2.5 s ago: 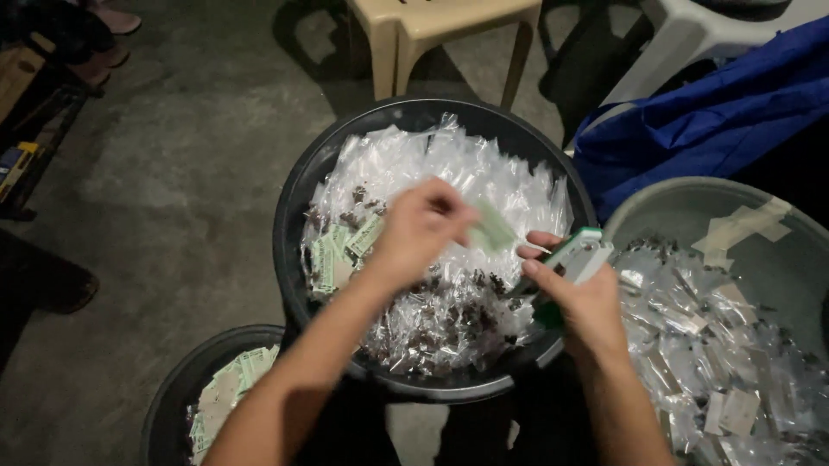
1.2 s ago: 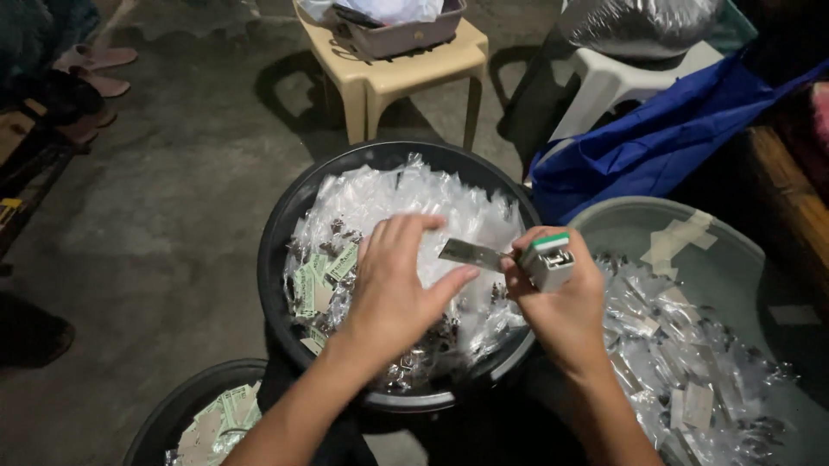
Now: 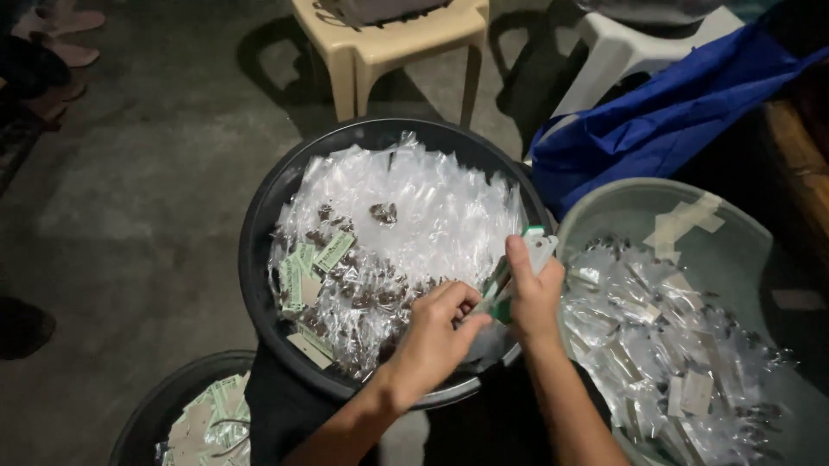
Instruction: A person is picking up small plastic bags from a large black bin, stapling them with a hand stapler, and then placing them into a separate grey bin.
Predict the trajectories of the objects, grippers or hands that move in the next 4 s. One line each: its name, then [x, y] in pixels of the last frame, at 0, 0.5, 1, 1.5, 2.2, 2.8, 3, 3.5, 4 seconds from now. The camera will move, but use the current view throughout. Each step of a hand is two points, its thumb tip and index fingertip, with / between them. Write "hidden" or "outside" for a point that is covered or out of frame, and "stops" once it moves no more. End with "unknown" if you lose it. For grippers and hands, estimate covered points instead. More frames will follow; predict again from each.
green and grey hand stapler: [521, 268] [624, 266] [595, 263] [547, 252] [574, 269] [525, 263] [561, 272] [610, 275] [604, 280]
green printed label card: [481, 306] [571, 232] [535, 238] [485, 243] [501, 269] [492, 297] [497, 268] [556, 244] [536, 246]
small clear bag with dark contents: [481, 339] [526, 252] [522, 273] [487, 283] [500, 313] [496, 328] [484, 299] [519, 261] [512, 279]
left hand: [490, 319]/[482, 313] [464, 182]/[455, 191] [444, 213]/[441, 220] [467, 295]/[458, 283] [476, 284]/[495, 279] [483, 313]/[483, 306] [477, 276]/[471, 268] [419, 226]/[425, 241] [461, 189]/[453, 195]
right hand: [516, 241]/[523, 272] [575, 246]/[609, 250] [550, 251]/[569, 248] [509, 252]/[527, 242] [523, 268]/[544, 252] [508, 247]/[515, 276] [522, 277]/[525, 261] [572, 262]/[598, 262] [560, 270]/[586, 259]

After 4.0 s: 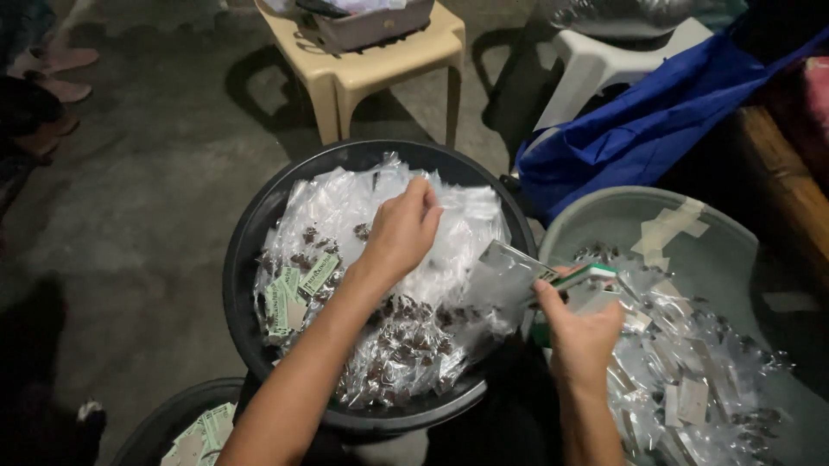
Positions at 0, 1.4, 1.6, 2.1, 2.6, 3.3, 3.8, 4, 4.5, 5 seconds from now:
green and grey hand stapler: [583, 293] [583, 299] [552, 265] [525, 259] [542, 274] [506, 323] [526, 309] [533, 329] [620, 301] [725, 313]
green printed label card: [516, 261] [486, 292] [492, 301] [474, 305] [463, 301] [465, 298] [462, 317] [473, 323] [549, 297] [708, 302]
small clear bag with dark contents: [494, 295] [469, 340] [483, 342] [474, 348] [460, 343] [461, 338] [446, 346] [461, 360] [515, 352] [745, 258]
left hand: [438, 207]/[430, 214] [474, 304]/[482, 290] [495, 312]/[499, 297] [486, 319]/[478, 305] [456, 319]/[446, 301] [439, 324]/[452, 286] [378, 231]/[413, 223] [485, 357]/[467, 252] [485, 396]/[483, 385] [415, 354]/[423, 337]
right hand: [540, 284]/[565, 272] [535, 273]/[564, 275] [526, 241]/[525, 258] [497, 233]/[505, 260] [550, 235]/[534, 252] [499, 331]/[502, 315] [487, 332]/[504, 318] [501, 331]/[513, 320] [569, 313]/[590, 293] [723, 325]/[729, 289]

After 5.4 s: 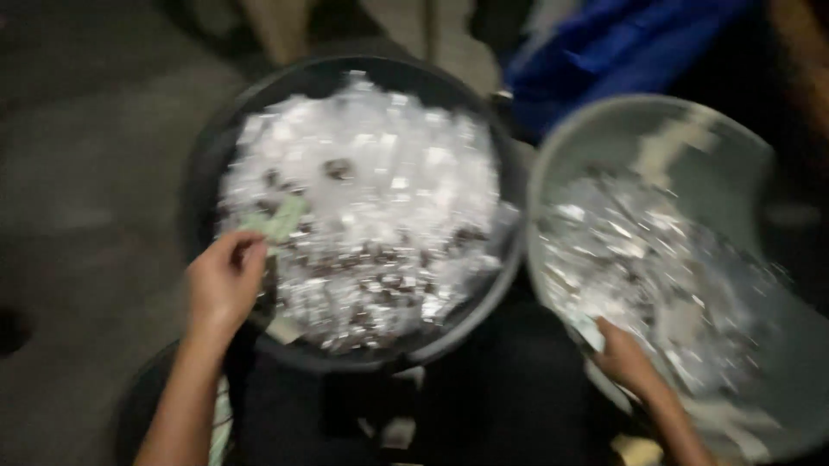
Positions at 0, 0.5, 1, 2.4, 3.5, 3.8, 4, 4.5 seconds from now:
green and grey hand stapler: [587, 331] [620, 273] [506, 223] [524, 242] [489, 223] [506, 220] [535, 214] [541, 211]
green printed label card: [286, 217] [292, 220] [451, 197] [417, 253] [444, 272] [443, 223] [470, 215] [472, 212]
small clear bag with dark contents: hidden hidden hidden [428, 282] [452, 307] [440, 267] [442, 253] [442, 250]
left hand: [260, 247]/[262, 241] [290, 229]/[284, 209] [449, 218]/[441, 201] [436, 255]/[437, 257] [459, 286]/[446, 278] [452, 244]/[442, 226] [351, 110]/[351, 108] [319, 112]/[321, 112]
right hand: [597, 353]/[592, 326] [578, 304]/[590, 257] [463, 219]/[484, 201] [450, 245]/[483, 228] [477, 194]/[482, 225] [466, 224]/[488, 201] [492, 217]/[502, 206] [495, 213]/[509, 204]

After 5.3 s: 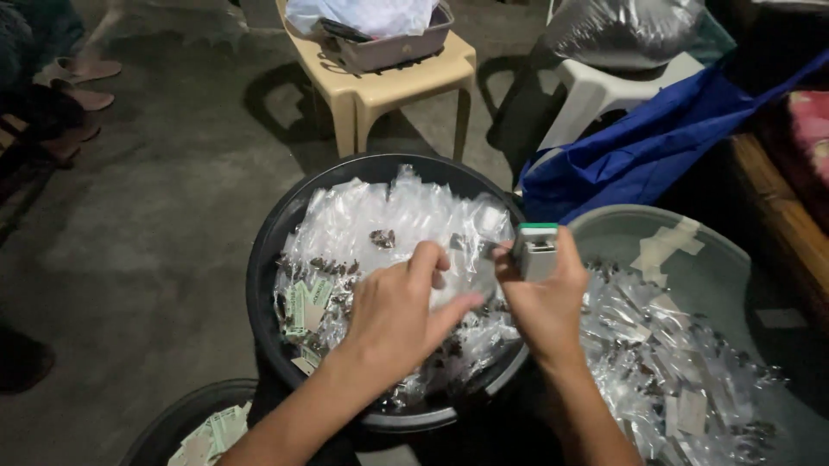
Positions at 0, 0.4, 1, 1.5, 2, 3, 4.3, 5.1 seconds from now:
green and grey hand stapler: [536, 251] [566, 284] [591, 287] [540, 276] [567, 284] [548, 266] [544, 260] [538, 260]
green printed label card: [477, 247] [500, 286] [482, 287] [483, 302] [516, 271] [473, 244] [482, 286] [479, 295]
small clear bag with dark contents: [477, 281] [487, 324] [479, 326] [475, 335] [489, 293] [458, 280] [482, 331] [481, 337]
left hand: [480, 306]/[444, 270] [484, 290]/[499, 286] [467, 301]/[466, 288] [469, 309]/[477, 293] [347, 217]/[343, 214] [474, 306]/[455, 275] [483, 301]/[485, 287] [486, 302]/[475, 296]
right hand: [489, 255]/[509, 243] [513, 296]/[532, 274] [564, 262]/[579, 263] [516, 261]/[516, 274] [532, 283]/[552, 272] [493, 266]/[515, 261] [538, 232]/[520, 251] [523, 231]/[528, 262]

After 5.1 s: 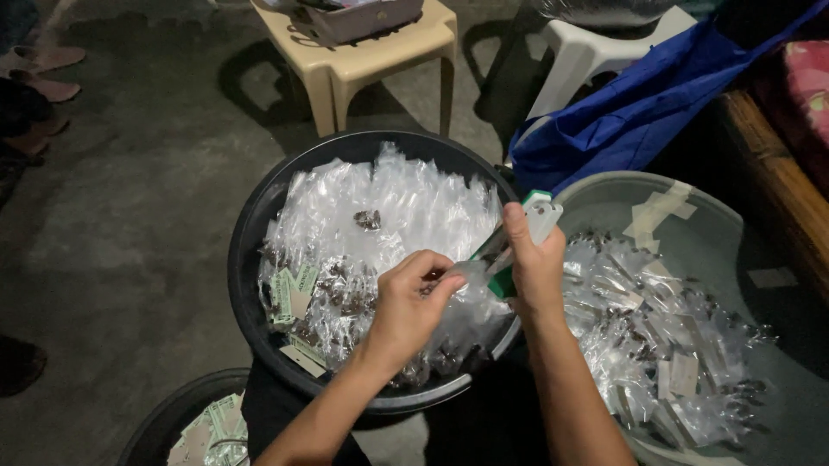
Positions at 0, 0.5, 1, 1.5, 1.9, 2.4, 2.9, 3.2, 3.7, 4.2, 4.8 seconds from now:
green and grey hand stapler: [523, 233] [521, 234] [556, 236] [494, 231] [547, 244] [525, 290] [492, 305] [519, 281] [525, 301] [546, 288] [753, 168]
green printed label card: [464, 272] [472, 273] [447, 257] [460, 276] [444, 270] [460, 263] [461, 271] [460, 269] [469, 291] [487, 309] [703, 177]
small clear bag with dark contents: [468, 315] [469, 314] [444, 299] [467, 317] [452, 307] [454, 305] [463, 324] [454, 314] [456, 337] [482, 356] [647, 194]
left hand: [471, 279]/[460, 273] [470, 289]/[460, 282] [430, 269]/[417, 263] [465, 287]/[455, 280] [446, 290]/[436, 283] [452, 274]/[429, 267] [457, 306]/[454, 271] [449, 297]/[446, 261] [490, 335]/[464, 254] [498, 340]/[508, 301] [452, 344]/[460, 319]
right hand: [508, 203]/[513, 235] [506, 205]/[510, 231] [572, 198]/[551, 223] [486, 201]/[488, 231] [520, 234]/[526, 232] [485, 282]/[503, 274] [471, 299]/[485, 293] [481, 289]/[500, 279] [488, 298]/[503, 288] [527, 323]/[534, 285] [733, 171]/[750, 168]

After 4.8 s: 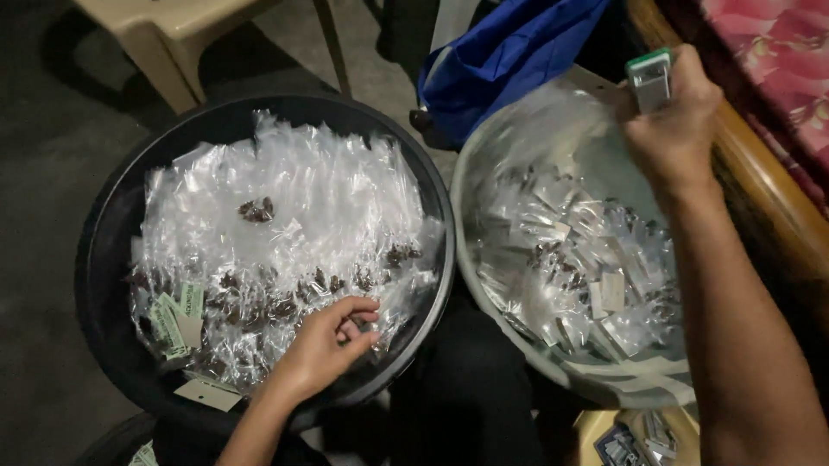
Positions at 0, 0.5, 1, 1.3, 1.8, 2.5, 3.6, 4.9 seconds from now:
green and grey hand stapler: [650, 82] [559, 326] [578, 265] [488, 226] [383, 221] [469, 201] [418, 250] [393, 252]
green printed label card: [192, 299] [192, 299] [192, 299] [202, 293] [301, 226] [405, 206] [294, 293] [367, 304]
small clear bag with dark contents: hidden hidden hidden hidden hidden [257, 129] [321, 286] [376, 340]
left hand: [374, 338]/[379, 306] [312, 347]/[314, 323] [145, 299]/[152, 282] [182, 292]/[210, 275] [273, 240]/[269, 223] [254, 151]/[252, 159] [326, 309]/[302, 260] [374, 318]/[363, 312]
right hand: [632, 88]/[648, 83] [569, 338]/[567, 317] [574, 293]/[575, 244] [464, 218]/[460, 213] [332, 241]/[353, 213] [426, 212]/[448, 189] [360, 287]/[383, 244] [372, 228]/[385, 269]

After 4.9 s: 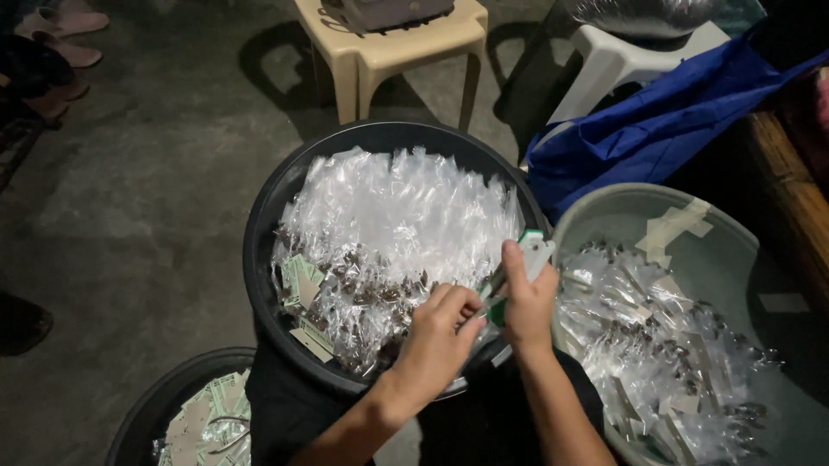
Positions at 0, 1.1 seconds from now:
green and grey hand stapler: [521, 269] [646, 279]
green printed label card: [484, 307] [582, 261]
small clear bag with dark contents: [483, 339] [550, 273]
left hand: [485, 321]/[481, 312] [427, 233]/[433, 245]
right hand: [510, 245]/[508, 282] [606, 276]/[619, 270]

